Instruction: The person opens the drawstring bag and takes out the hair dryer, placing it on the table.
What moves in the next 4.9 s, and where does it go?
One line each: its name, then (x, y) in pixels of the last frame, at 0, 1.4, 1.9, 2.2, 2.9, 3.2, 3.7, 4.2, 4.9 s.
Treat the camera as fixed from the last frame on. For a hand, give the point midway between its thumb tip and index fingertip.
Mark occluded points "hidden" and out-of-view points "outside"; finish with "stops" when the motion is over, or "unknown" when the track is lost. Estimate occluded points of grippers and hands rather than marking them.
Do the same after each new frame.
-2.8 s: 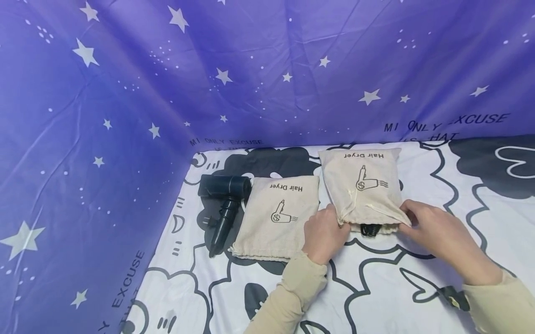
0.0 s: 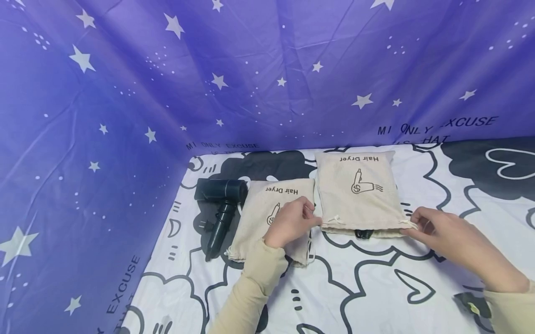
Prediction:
white hair dryer with black cord: (364, 234) (364, 234) (364, 234) (364, 234) (366, 232) (369, 231) (374, 232) (380, 233) (387, 241)
left hand: (324, 216) (317, 159) (325, 157) (328, 162) (326, 162) (324, 159) (321, 161) (317, 165) (308, 181)
right hand: (415, 232) (408, 232) (409, 236) (410, 234) (416, 227) (422, 217) (430, 212) (435, 204) (430, 211)

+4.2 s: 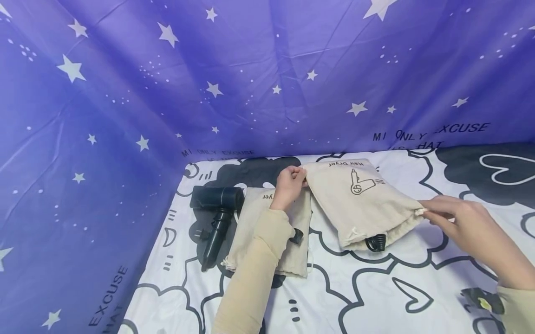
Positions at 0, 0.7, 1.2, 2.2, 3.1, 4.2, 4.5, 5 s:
white hair dryer with black cord: (376, 242) (383, 250) (383, 251) (393, 246) (406, 238) (410, 234) (410, 236) (416, 236)
left hand: (313, 171) (304, 187) (305, 180) (305, 187) (304, 196) (314, 194) stops
right hand: (430, 210) (426, 217) (413, 225) (411, 209) (417, 198) (416, 242) (417, 242) (426, 244)

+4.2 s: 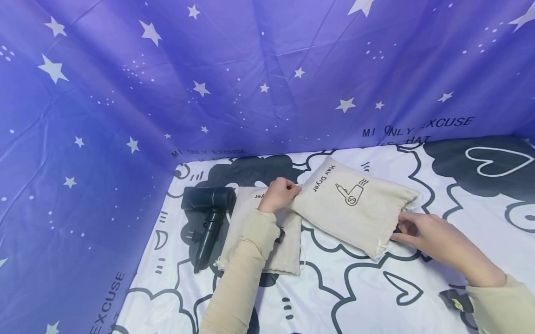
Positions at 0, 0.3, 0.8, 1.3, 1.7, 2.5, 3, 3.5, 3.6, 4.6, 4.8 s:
white hair dryer with black cord: (399, 228) (399, 230) (405, 230) stops
left hand: (305, 192) (306, 190) (304, 189) (304, 187) (312, 184) (309, 183) (315, 182) stops
right hand: (404, 236) (405, 236) (414, 238) (431, 237) (415, 225) (429, 228) (425, 222) (421, 223) (425, 225) stops

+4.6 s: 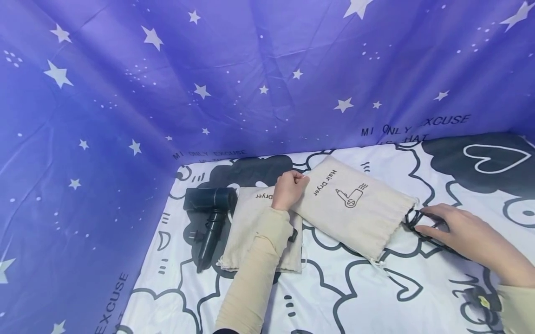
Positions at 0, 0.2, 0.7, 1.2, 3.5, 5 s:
left hand: (313, 179) (312, 179) (311, 179) (311, 180) (311, 173) (376, 247)
right hand: (427, 220) (427, 221) (440, 228) (451, 232) unknown

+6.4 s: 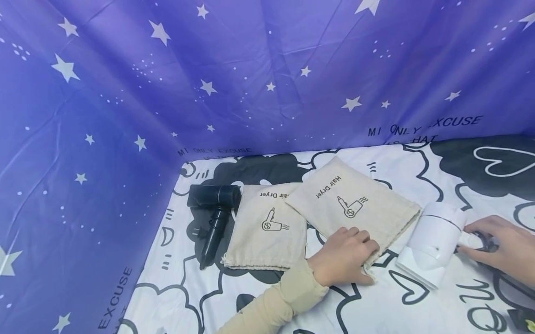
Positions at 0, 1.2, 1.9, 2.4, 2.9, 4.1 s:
beige drawstring hair dryer bag: (351, 207) (348, 214) (352, 223) (354, 224) (353, 222) (362, 230)
white hair dryer with black cord: (436, 240) hidden (440, 190) (437, 190) (435, 188) (437, 180)
left hand: (382, 266) (366, 270) (359, 285) (375, 242) (412, 260) (358, 227)

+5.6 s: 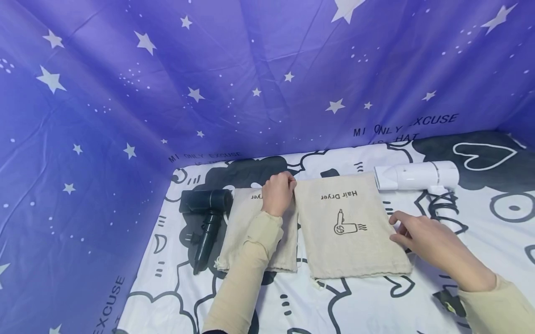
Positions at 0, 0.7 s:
left hand: (302, 182) (307, 192)

